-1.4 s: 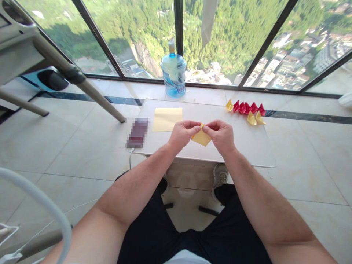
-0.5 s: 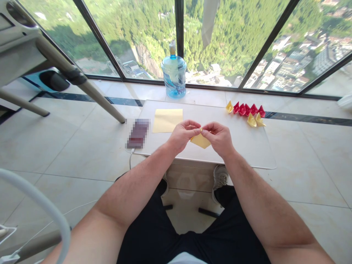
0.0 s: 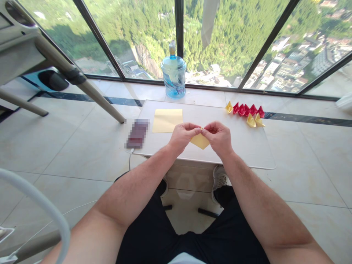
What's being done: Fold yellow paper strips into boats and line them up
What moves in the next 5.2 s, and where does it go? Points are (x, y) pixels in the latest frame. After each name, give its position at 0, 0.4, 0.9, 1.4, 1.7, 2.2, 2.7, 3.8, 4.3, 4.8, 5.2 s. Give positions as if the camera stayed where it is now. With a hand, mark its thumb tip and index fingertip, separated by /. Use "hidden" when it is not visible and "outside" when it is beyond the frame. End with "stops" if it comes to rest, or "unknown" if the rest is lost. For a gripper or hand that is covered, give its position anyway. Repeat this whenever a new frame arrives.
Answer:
folded yellow paper: (201, 139) (198, 137) (199, 138) (201, 133) (200, 133) (203, 134) (199, 131) (198, 120) (196, 119) (197, 120) (203, 122)
left hand: (204, 129)/(200, 130) (200, 126)/(197, 127) (199, 127)/(196, 130) (199, 124)/(196, 127) (197, 125)/(192, 128) (199, 126)/(194, 130) (194, 124)/(190, 128) (198, 124)/(194, 128) (198, 125)/(195, 129) (199, 126)/(195, 130) (204, 128)/(198, 133)
right hand: (200, 130)/(205, 131) (201, 129)/(204, 129) (201, 129)/(204, 133) (201, 129)/(203, 132) (205, 125)/(204, 132) (210, 123)/(208, 131) (204, 126)/(205, 133) (201, 126)/(202, 129) (205, 127)/(202, 126) (206, 123)/(204, 128) (204, 125)/(203, 129)

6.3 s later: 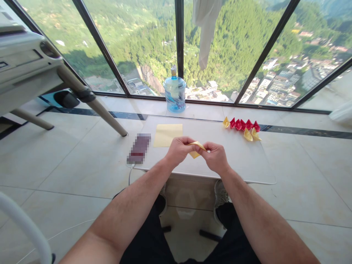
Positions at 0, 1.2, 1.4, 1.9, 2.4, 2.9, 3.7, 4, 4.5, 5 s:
folded yellow paper: (196, 149) (196, 150) (196, 150) (196, 150) (196, 151) (197, 152) (199, 154) stops
right hand: (195, 147)/(199, 154) (202, 148)/(200, 148) (201, 148)/(200, 148) (200, 150)/(198, 150) (202, 149)/(200, 150) (203, 148)/(203, 147) (202, 146)/(202, 148) stops

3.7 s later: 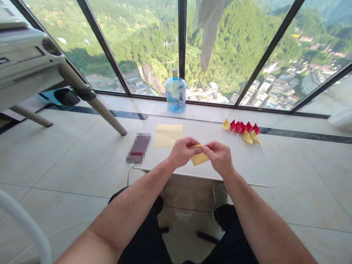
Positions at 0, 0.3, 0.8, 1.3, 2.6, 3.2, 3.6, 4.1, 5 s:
folded yellow paper: (199, 155) (199, 155) (200, 158) (200, 157) (198, 140) (200, 141) (202, 140) (202, 141) (202, 144)
left hand: (204, 150)/(200, 148) (202, 145)/(199, 147) (201, 147)/(198, 150) (200, 147)/(197, 150) (200, 146)/(194, 132) (196, 140)/(195, 133) (196, 139)/(196, 137) (195, 141)/(196, 139) (194, 143)/(196, 141)
right hand: (202, 147)/(202, 149) (202, 146)/(203, 149) (200, 147)/(202, 150) (201, 148)/(204, 151) (206, 143)/(209, 141) (208, 143)/(212, 143) (209, 142)/(207, 140) (212, 143)/(207, 139) (211, 147)/(205, 142)

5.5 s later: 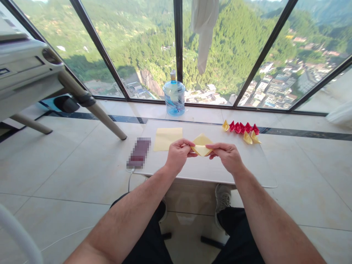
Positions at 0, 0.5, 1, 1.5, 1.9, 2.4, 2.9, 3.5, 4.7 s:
left hand: (193, 147)/(194, 146) (201, 147)/(195, 144) (203, 148)/(194, 138) (202, 147)/(194, 141) (203, 148)/(196, 142) (196, 141)/(193, 145) (194, 141)/(194, 143) (202, 147)/(199, 147) (200, 147)/(201, 138)
right hand: (211, 149)/(207, 147) (210, 151)/(206, 150) (205, 148)/(206, 149) (206, 146)/(205, 150) (208, 145)/(207, 151) (208, 145)/(208, 147) (209, 145)/(209, 146) (204, 148)/(206, 152) (199, 146)/(198, 143)

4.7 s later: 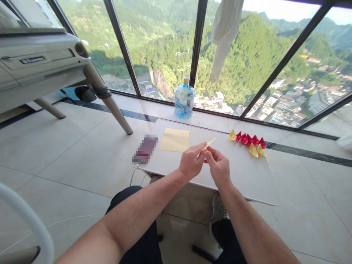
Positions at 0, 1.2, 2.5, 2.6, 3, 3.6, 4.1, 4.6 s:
folded yellow paper: (206, 147) (209, 158) (209, 153) (209, 154) (207, 155) (206, 156) (209, 160) (208, 161)
left hand: (206, 152)/(209, 143) (202, 153)/(203, 152) (200, 149)/(201, 149) (200, 150)/(201, 149) (199, 150)/(200, 148) (203, 150)/(199, 147) (209, 152)/(206, 150) (209, 153)/(205, 152)
right hand: (206, 151)/(205, 148) (211, 157)/(208, 153) (218, 155)/(213, 149) (217, 156)/(212, 149) (216, 155)/(212, 151) (213, 159)/(210, 155) (209, 156)/(208, 155) (209, 157)/(208, 156)

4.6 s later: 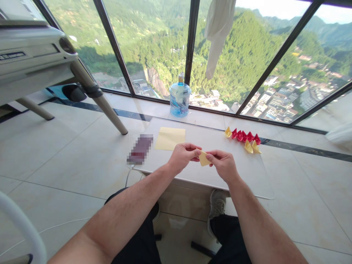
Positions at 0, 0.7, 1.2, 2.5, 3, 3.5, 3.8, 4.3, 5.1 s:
folded yellow paper: (204, 159) (203, 160) (202, 160) (202, 156) (202, 156) (204, 153) (205, 148) (208, 143) (202, 148)
left hand: (205, 151)/(201, 150) (204, 150)/(199, 151) (200, 152)/(198, 155) (201, 154)/(199, 155) (201, 154)/(198, 155) (197, 150)/(195, 154) (196, 148)/(195, 151) (205, 155)/(205, 154) (202, 154)/(203, 143)
right hand: (206, 155)/(204, 154) (204, 155)/(203, 156) (203, 156)/(202, 159) (204, 154)/(205, 156) (207, 155)/(206, 154) (213, 151)/(212, 153) (214, 146)/(215, 148) (205, 150)/(206, 149) (202, 148)/(203, 146)

